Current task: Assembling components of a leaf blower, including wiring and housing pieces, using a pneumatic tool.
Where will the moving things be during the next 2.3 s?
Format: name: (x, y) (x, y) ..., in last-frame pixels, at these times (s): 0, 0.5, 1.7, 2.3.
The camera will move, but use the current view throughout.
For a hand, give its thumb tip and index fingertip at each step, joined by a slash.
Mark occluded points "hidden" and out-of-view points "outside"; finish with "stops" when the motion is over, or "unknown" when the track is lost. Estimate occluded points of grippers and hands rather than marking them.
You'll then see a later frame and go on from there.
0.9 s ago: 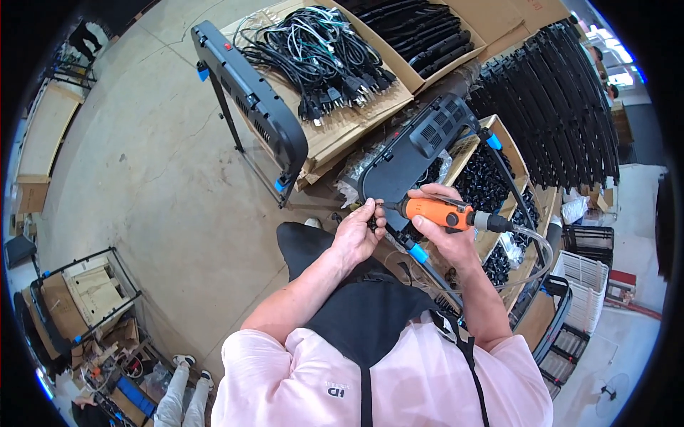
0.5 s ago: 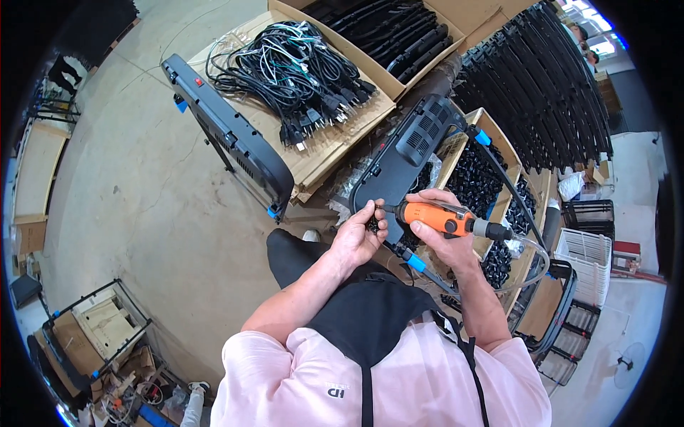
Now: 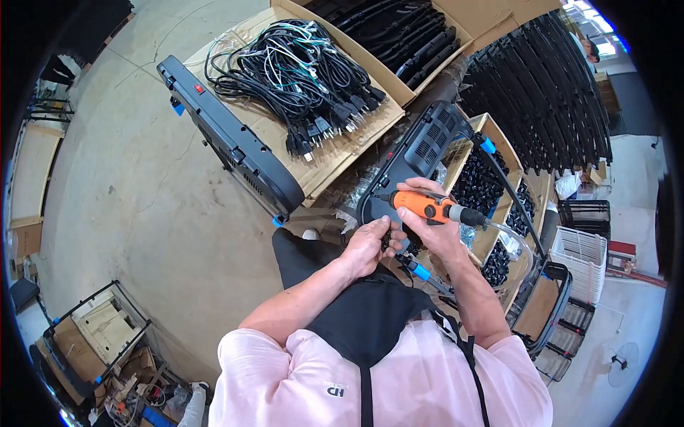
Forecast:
orange pneumatic screwdriver: (427, 207) (414, 204) (528, 181) (514, 136)
handful of small black screws: (386, 241) (380, 245) (464, 187) (457, 187)
left hand: (385, 218)/(398, 226) (390, 224)/(397, 231) (462, 169)/(471, 176) (457, 174)/(462, 179)
right hand: (402, 212)/(410, 183) (390, 209)/(392, 187) (514, 177)/(520, 160) (502, 134)/(505, 122)

